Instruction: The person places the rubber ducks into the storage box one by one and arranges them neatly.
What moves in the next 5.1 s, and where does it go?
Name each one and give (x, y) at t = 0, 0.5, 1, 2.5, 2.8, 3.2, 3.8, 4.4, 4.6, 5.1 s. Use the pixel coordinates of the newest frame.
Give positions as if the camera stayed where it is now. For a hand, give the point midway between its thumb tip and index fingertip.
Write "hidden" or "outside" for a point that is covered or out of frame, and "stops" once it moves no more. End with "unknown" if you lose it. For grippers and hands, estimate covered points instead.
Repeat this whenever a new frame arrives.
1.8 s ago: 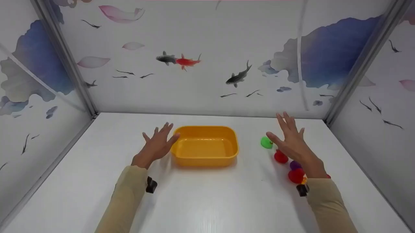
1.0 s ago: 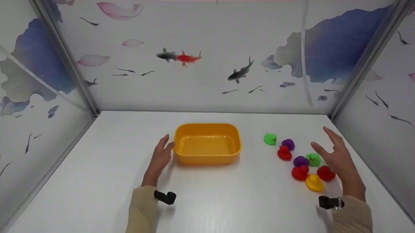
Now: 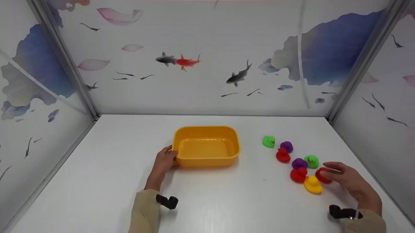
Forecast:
red rubber duck: (324, 175) (324, 175) (323, 172) (302, 145) (294, 144) (278, 138) (261, 126) (235, 128) (227, 128) (214, 127)
right hand: (323, 167) (323, 170) (323, 167) (303, 141) (296, 141) (280, 135) (264, 125) (238, 127) (231, 127) (216, 126)

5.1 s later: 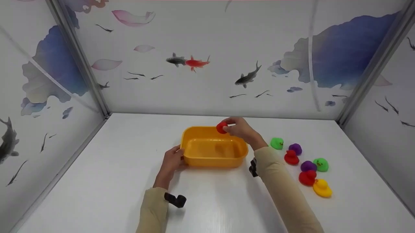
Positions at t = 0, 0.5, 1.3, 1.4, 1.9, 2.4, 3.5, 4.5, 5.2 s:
red rubber duck: (222, 127) (209, 130) (195, 138) (195, 139) (195, 142) stops
right hand: (225, 127) (212, 129) (199, 137) (198, 139) (198, 141) (201, 137) (237, 142) (292, 134) (297, 145)

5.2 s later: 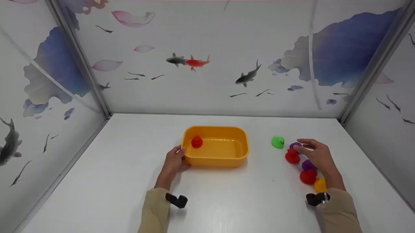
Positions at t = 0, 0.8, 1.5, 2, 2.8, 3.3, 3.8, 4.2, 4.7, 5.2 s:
red rubber duck: (292, 157) (292, 156) (292, 157) (292, 156) (290, 147) (285, 143) (277, 142) (272, 142) (260, 142) (246, 135)
right hand: (298, 144) (295, 151) (294, 152) (294, 153) (291, 143) (287, 139) (280, 139) (275, 139) (263, 140) (249, 134)

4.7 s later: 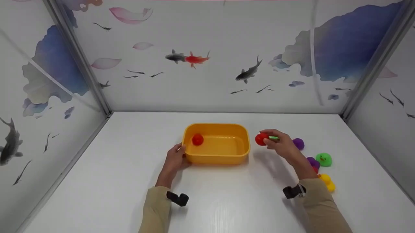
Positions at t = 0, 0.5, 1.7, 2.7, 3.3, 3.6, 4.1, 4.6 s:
red rubber duck: (261, 139) (247, 132) (218, 134) (210, 140) stops
right hand: (264, 137) (250, 130) (219, 133) (212, 137) (212, 137) (212, 136) (215, 135) (224, 136)

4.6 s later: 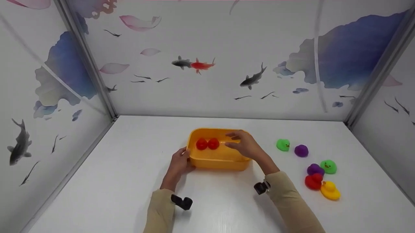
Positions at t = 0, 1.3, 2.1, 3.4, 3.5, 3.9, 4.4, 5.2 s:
green rubber duck: (283, 145) (283, 145) (283, 145) (282, 140) (281, 139) (277, 132) (266, 132) (249, 136)
right hand: (228, 141) (285, 133) (288, 141) (285, 138) (285, 137) (280, 131) (268, 131) (251, 133)

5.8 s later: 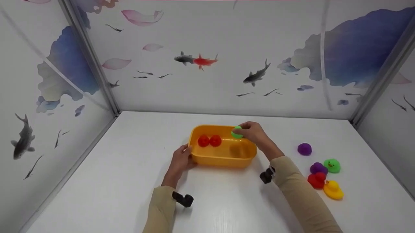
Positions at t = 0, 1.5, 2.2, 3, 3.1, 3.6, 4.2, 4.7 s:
green rubber duck: (237, 133) (227, 141) stops
right hand: (239, 130) (230, 139) (232, 135) (270, 128) (276, 128) (303, 130) (309, 137) (308, 143)

